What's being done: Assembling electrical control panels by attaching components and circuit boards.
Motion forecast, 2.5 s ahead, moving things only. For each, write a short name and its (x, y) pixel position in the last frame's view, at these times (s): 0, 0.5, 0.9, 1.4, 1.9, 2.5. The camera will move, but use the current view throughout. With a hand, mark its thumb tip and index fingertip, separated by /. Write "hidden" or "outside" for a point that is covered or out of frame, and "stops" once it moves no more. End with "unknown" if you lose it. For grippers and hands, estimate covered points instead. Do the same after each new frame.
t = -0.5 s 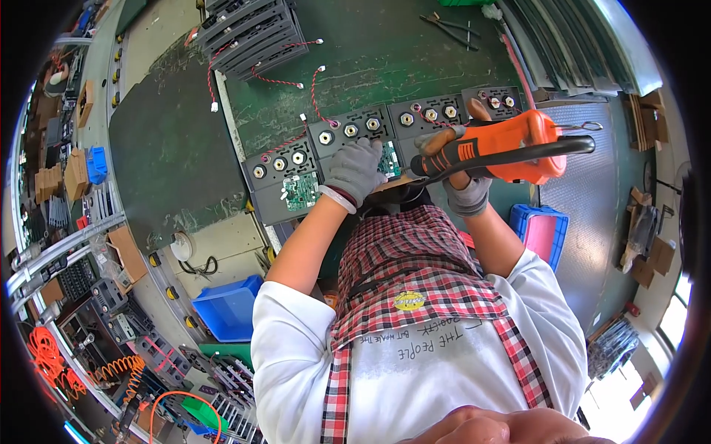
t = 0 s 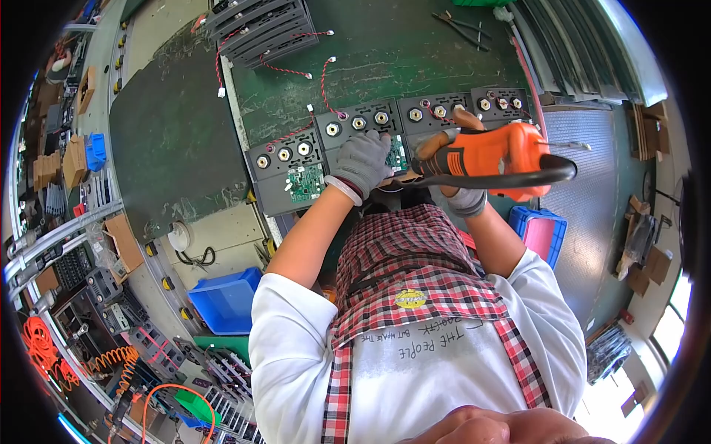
orange and black electric screwdriver: (487, 157) (486, 148) (521, 172) (504, 166) (500, 161) (480, 134)
left hand: (387, 172)/(380, 138) (391, 169)/(380, 139) (346, 163)/(351, 157) (356, 168)/(367, 164) (358, 166)/(366, 160) (355, 162)/(363, 158)
right hand: (427, 161)/(449, 108) (420, 163)/(439, 108) (508, 221)/(491, 96) (497, 227)/(432, 149) (488, 231)/(435, 109) (472, 198)/(431, 77)

